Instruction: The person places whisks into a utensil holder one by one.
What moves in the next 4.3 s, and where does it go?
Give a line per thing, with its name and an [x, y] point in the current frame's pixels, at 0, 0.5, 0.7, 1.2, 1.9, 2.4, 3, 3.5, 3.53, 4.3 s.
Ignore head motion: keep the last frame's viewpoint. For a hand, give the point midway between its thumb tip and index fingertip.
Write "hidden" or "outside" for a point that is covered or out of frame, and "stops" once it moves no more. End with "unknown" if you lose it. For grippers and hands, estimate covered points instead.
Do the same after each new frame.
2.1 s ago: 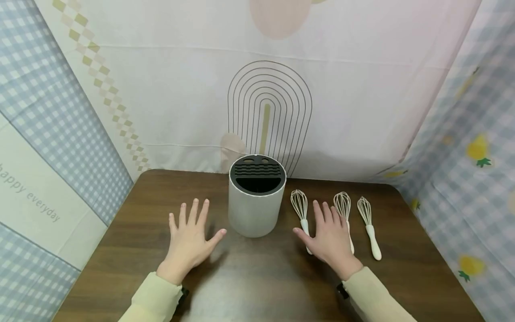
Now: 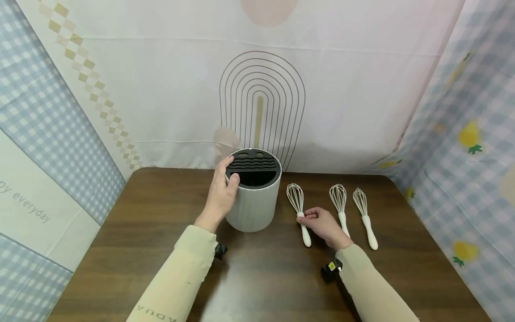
white whisk: [301, 216] [303, 215] [304, 214] [304, 214] [306, 214] [309, 201] [317, 169] [308, 160] [307, 160] [273, 165]
left hand: [236, 165] [238, 166] [240, 168] [242, 169] [244, 170] [244, 171] [244, 171] [244, 174] stops
right hand: [303, 216] [305, 215] [305, 215] [306, 214] [307, 215] [310, 201] [318, 170] [311, 160] [309, 160] [279, 159]

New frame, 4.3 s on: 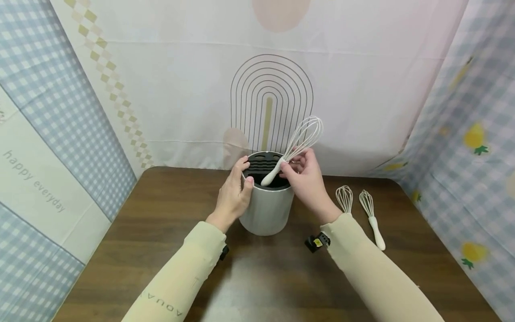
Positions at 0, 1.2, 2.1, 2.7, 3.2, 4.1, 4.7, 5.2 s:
white whisk: [282, 162] [262, 185] stops
right hand: [289, 156] [273, 172] [332, 186] [351, 200] [349, 203] [346, 213] stops

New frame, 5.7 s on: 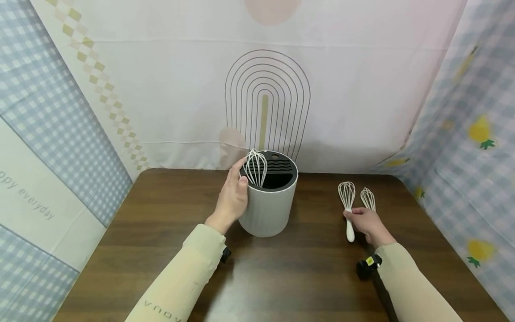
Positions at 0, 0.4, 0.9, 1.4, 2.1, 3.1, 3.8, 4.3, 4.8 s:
white whisk: [348, 212] [343, 200] [335, 184] [329, 175] [326, 164] [298, 167] [285, 179] [281, 184] [279, 186]
right hand: [347, 212] [342, 199] [334, 183] [331, 175] [330, 160] [303, 159] [290, 167] [286, 171] [285, 171]

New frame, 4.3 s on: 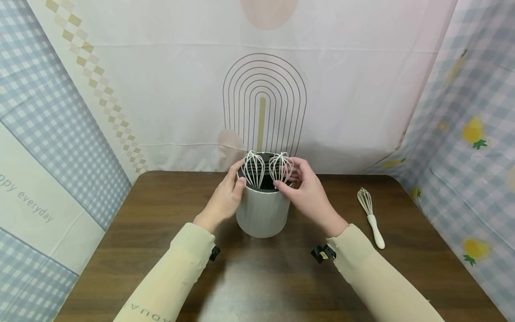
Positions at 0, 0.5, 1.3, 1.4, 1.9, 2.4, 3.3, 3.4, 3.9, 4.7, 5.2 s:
white whisk: [371, 218] [371, 218] [371, 218] [371, 218] [371, 218] [371, 218] [371, 216] [371, 216] [366, 216] [356, 206] [343, 194]
right hand: [282, 172] [282, 172] [320, 181] [326, 186] [352, 203] [373, 209] [374, 215] [374, 216] [371, 220] [357, 211] [343, 197]

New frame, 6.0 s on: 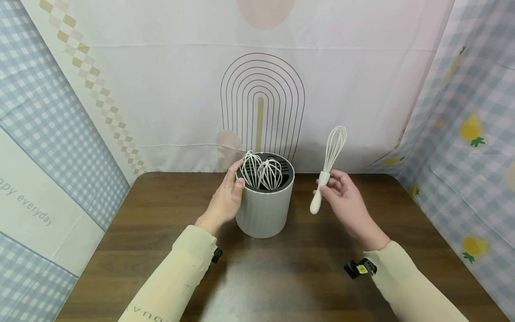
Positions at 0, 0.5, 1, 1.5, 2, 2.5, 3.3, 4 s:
white whisk: [324, 177] [322, 162] [320, 157] [317, 155] [307, 159] [295, 166] [282, 176] [279, 184]
right hand: [324, 178] [321, 165] [320, 158] [316, 155] [307, 155] [299, 160] [293, 162] [295, 167]

